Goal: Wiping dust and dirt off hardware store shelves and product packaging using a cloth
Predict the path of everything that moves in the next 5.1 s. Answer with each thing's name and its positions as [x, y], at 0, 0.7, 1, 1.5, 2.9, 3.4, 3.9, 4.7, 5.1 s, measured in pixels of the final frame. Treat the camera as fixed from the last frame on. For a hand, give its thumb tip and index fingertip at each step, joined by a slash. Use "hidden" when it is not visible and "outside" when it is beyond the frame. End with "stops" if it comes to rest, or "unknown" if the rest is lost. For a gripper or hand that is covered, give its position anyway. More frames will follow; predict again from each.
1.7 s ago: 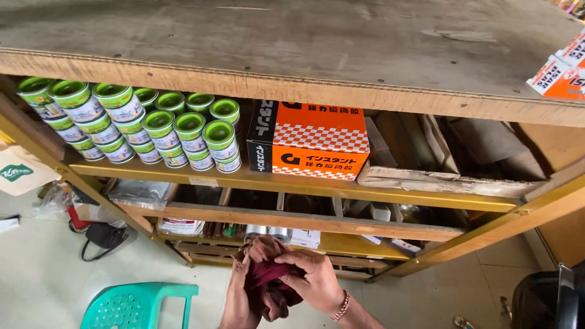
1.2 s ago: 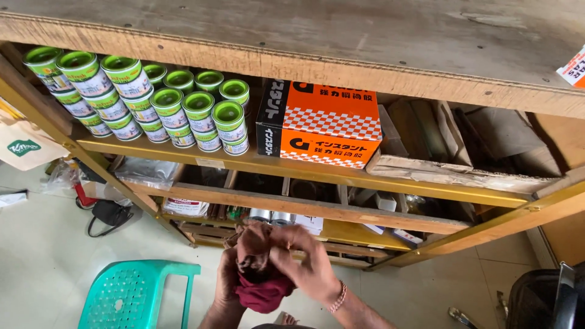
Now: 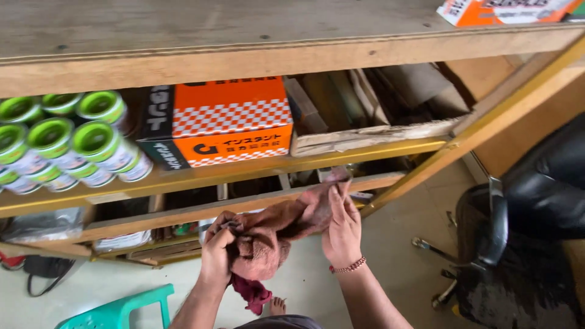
pinkish-brown towel: [270, 233] [306, 228] [307, 219] [305, 219] [368, 204] [369, 194] [367, 199] [330, 214] [273, 214]
maroon cloth: [252, 293] [300, 267] [289, 265] [290, 267] [348, 233] [342, 228] [336, 236] [305, 249] [266, 269]
left hand: [235, 237]/[238, 231] [284, 225]/[283, 217] [277, 224]/[279, 214] [277, 222]/[279, 212] [353, 192]/[358, 189] [350, 187]/[354, 186] [348, 190]/[351, 188] [310, 204]/[312, 203] [239, 222]/[238, 217]
right hand: [325, 206]/[329, 186] [339, 161]/[342, 155] [346, 163]/[351, 154] [345, 172]/[351, 156] [376, 156]/[420, 143] [389, 147]/[434, 138] [398, 134]/[435, 142] [361, 172]/[393, 143] [320, 188]/[348, 153]

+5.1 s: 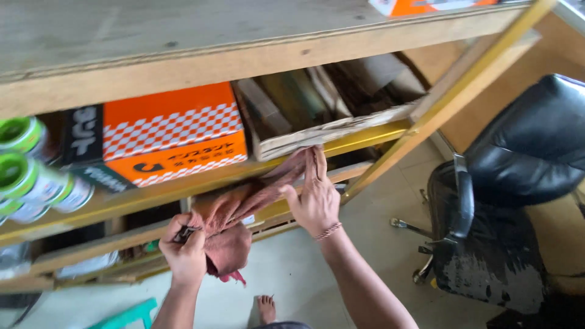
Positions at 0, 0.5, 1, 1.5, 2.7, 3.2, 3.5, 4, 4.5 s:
pinkish-brown towel: [233, 219] [198, 257] [181, 268] [133, 272] [49, 277] outside outside outside outside
maroon cloth: [233, 276] [221, 286] [199, 300] [185, 286] outside outside outside outside outside
left hand: [200, 231]/[198, 227] [176, 249]/[172, 248] [163, 258]/[155, 257] [117, 265]/[107, 258] [24, 294]/outside outside outside outside outside
right hand: [277, 189]/[305, 148] [184, 231]/[213, 179] [154, 250]/[169, 194] [109, 249]/[124, 198] [92, 235]/[150, 185] [41, 251]/[103, 202] outside outside outside

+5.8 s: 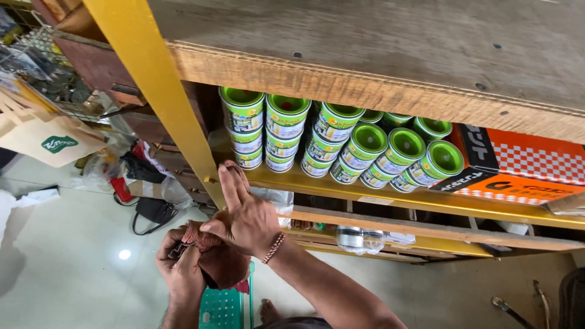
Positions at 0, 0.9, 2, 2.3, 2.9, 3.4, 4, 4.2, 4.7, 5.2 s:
pinkish-brown towel: [219, 258] [230, 251] [236, 259] [235, 262] [244, 256] [242, 260] [260, 260] [256, 255] [269, 250] [325, 253]
maroon cloth: [239, 286] [245, 284] [245, 292] [247, 295] [251, 302] [246, 305] [260, 303] [265, 297] [281, 293] [317, 294]
left hand: [198, 250]/[194, 244] [206, 240]/[204, 237] [208, 247]/[206, 243] [210, 247]/[207, 246] [220, 251]/[216, 251] [219, 252]/[216, 251] [240, 250]/[238, 245] [239, 246]/[237, 241] [257, 238]/[254, 238] [313, 239]/[310, 243]
right hand: [206, 226]/[226, 167] [218, 211]/[233, 155] [201, 219]/[222, 161] [215, 238]/[232, 174] [250, 217]/[237, 186] [256, 217]/[240, 190] [266, 219]/[273, 192] [275, 227]/[274, 192] [285, 228]/[285, 195] [349, 220]/[377, 197]

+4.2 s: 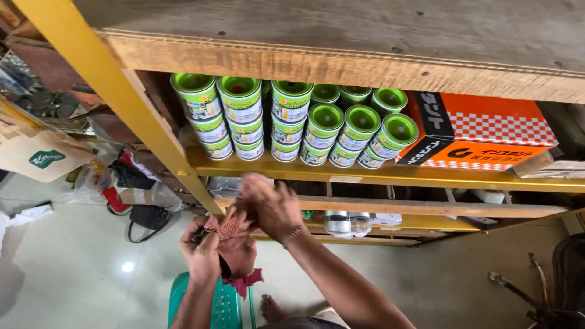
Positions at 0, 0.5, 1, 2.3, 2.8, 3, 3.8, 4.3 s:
pinkish-brown towel: [235, 242] [248, 237] [301, 235] [387, 208] [426, 198] [432, 196] [485, 195] [522, 198]
maroon cloth: [245, 281] [260, 276] [293, 273] [380, 253] [428, 248] [430, 246] [481, 250] [499, 246]
left hand: [217, 235]/[215, 230] [234, 226]/[230, 226] [287, 221]/[283, 225] [366, 204]/[373, 202] [417, 195]/[430, 181] [420, 198]/[434, 184] [483, 203]/[503, 184] [510, 204]/[533, 189]
right hand: [253, 215]/[248, 180] [264, 215]/[262, 184] [325, 202]/[349, 177] [408, 200]/[426, 184] [444, 205]/[446, 184] [458, 202]/[466, 185] [515, 198]/[520, 180] [536, 195]/[547, 182]

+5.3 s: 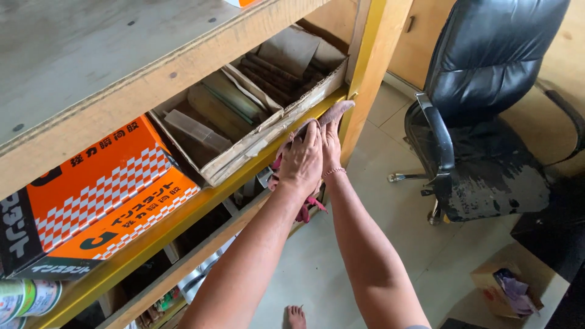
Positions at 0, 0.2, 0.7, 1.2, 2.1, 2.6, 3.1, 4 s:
pinkish-brown towel: [285, 151] [275, 160] [201, 259] outside outside outside outside outside
maroon cloth: [306, 208] [296, 211] [201, 307] outside outside outside outside [158, 245]
left hand: [314, 150]/[317, 123] [293, 178]/[300, 149] [186, 261]/[181, 241] outside outside outside outside outside
right hand: [322, 123]/[332, 110] [303, 139]/[315, 120] [231, 244]/[233, 244] outside outside outside outside [145, 261]/[170, 231]

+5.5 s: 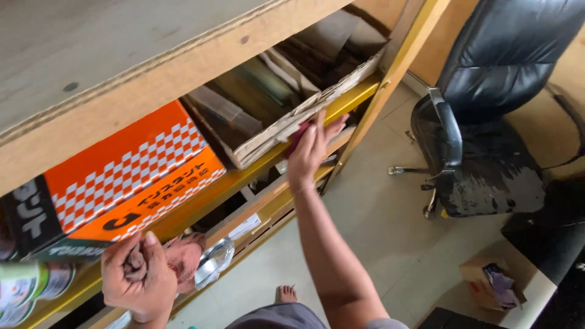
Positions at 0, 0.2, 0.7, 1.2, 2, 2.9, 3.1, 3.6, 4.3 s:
pinkish-brown towel: [183, 258] [185, 259] [186, 257] [186, 258] [189, 259] [144, 318] outside outside outside
maroon cloth: [300, 137] [348, 104] [330, 114] [359, 85] [279, 148] [225, 188] [159, 229] [178, 216] [119, 259]
left hand: [146, 235]/[138, 234] [149, 234]/[139, 233] [152, 232]/[140, 231] [154, 229]/[140, 228] [159, 224]/[142, 225] [93, 309]/[80, 312] outside outside outside
right hand: [311, 129]/[331, 113] [348, 95]/[375, 87] [326, 118]/[333, 106] [355, 92]/[358, 86] [276, 158]/[277, 151] [222, 193]/[224, 179] [142, 252]/[142, 238] [175, 229]/[161, 219] [110, 279]/[92, 271]

